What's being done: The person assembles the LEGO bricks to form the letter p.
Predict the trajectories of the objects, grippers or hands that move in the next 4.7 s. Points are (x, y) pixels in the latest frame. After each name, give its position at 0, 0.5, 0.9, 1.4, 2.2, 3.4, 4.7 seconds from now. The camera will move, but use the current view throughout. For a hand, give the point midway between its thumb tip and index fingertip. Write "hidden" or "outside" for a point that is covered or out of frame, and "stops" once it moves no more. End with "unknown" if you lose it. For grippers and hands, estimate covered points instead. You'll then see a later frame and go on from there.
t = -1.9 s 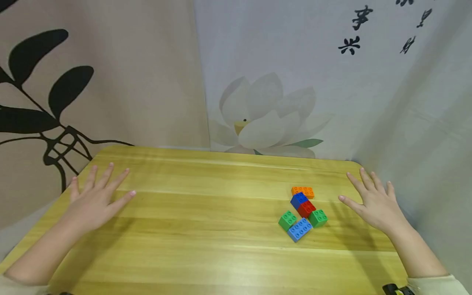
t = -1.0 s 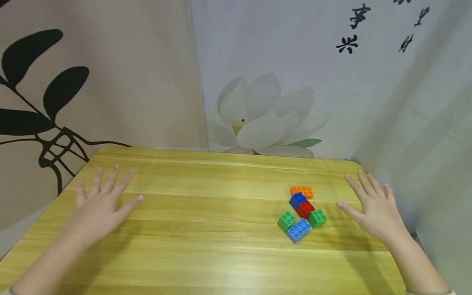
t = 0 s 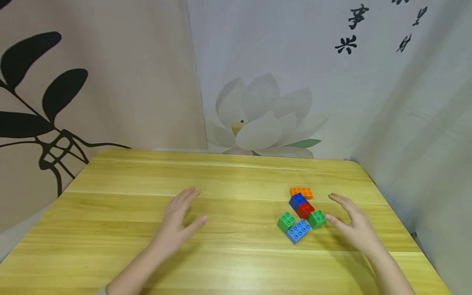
green square brick: (286, 222) (286, 222) (286, 222) (286, 222) (286, 222) (276, 222) (243, 231)
green square brick: (316, 220) (316, 220) (316, 220) (316, 220) (316, 220) (319, 219) (301, 218)
left hand: (198, 204) (228, 214) (246, 218) (266, 218) (282, 216) (271, 220) (237, 231)
right hand: (323, 204) (318, 214) (316, 217) (316, 217) (316, 217) (317, 216) (301, 218)

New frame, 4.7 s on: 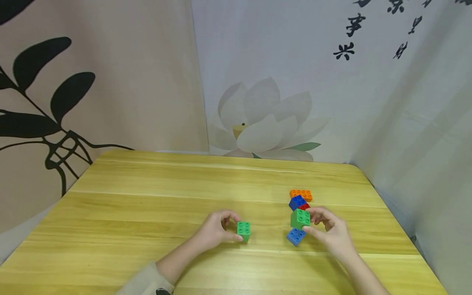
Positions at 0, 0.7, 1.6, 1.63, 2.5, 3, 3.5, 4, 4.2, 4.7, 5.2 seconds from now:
green square brick: (243, 231) (234, 234) (234, 235) (234, 235) (235, 237) stops
green square brick: (300, 219) (273, 219) (245, 219) (244, 219) (236, 224) stops
left hand: (237, 232) (228, 234) stops
right hand: (300, 219) (273, 219) (245, 219) (243, 219) (234, 223) (234, 225) (234, 226) (234, 227) (234, 227) (234, 226) (241, 227)

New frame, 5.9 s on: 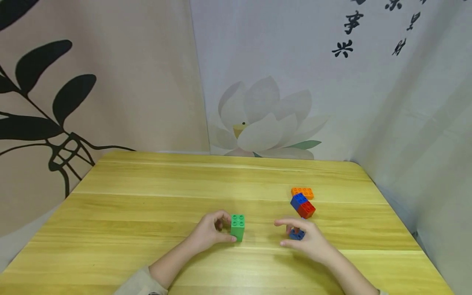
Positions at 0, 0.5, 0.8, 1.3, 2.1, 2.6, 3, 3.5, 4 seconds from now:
long light blue brick: (297, 234) (297, 234) (297, 234) (300, 232) (300, 235) (300, 236) (296, 229) (287, 220) (281, 220)
right hand: (273, 232) (291, 232) (296, 231) (295, 231) (292, 234) (291, 233) (287, 227) (279, 219) (274, 219)

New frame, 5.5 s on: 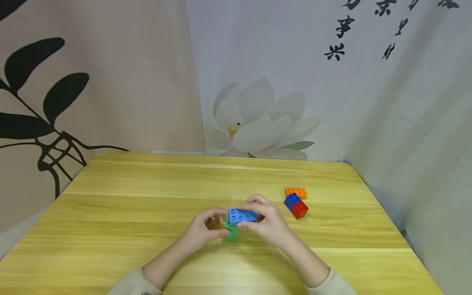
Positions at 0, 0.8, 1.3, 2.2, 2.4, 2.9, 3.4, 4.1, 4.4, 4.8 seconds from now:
right hand: (233, 217) (230, 219) (230, 219) (231, 218) (231, 218) (230, 219) (230, 220) (236, 218) (247, 218) (267, 216)

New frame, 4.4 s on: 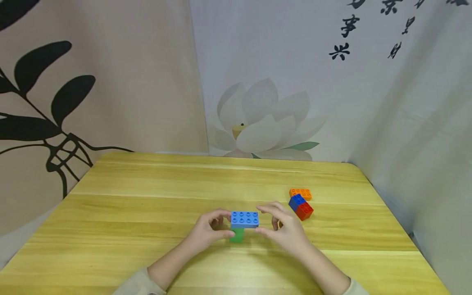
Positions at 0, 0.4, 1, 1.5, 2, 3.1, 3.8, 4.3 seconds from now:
red square brick: (305, 211) (305, 211) (305, 211) (305, 211) (304, 212) (303, 210) (289, 205) (275, 203)
right hand: (251, 219) (272, 217) (300, 211) (303, 210) (301, 211) (301, 208) (288, 203) (274, 200)

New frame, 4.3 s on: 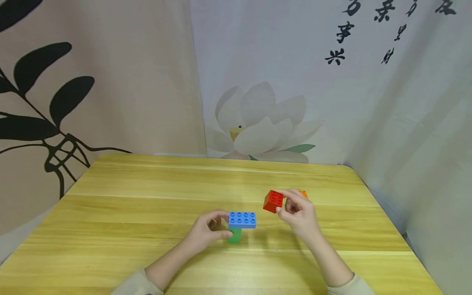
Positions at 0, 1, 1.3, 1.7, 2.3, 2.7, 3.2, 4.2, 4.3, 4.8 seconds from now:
red square brick: (273, 202) (245, 204) (242, 207) (238, 210) stops
right hand: (272, 201) (243, 203) (239, 206) (236, 209) stops

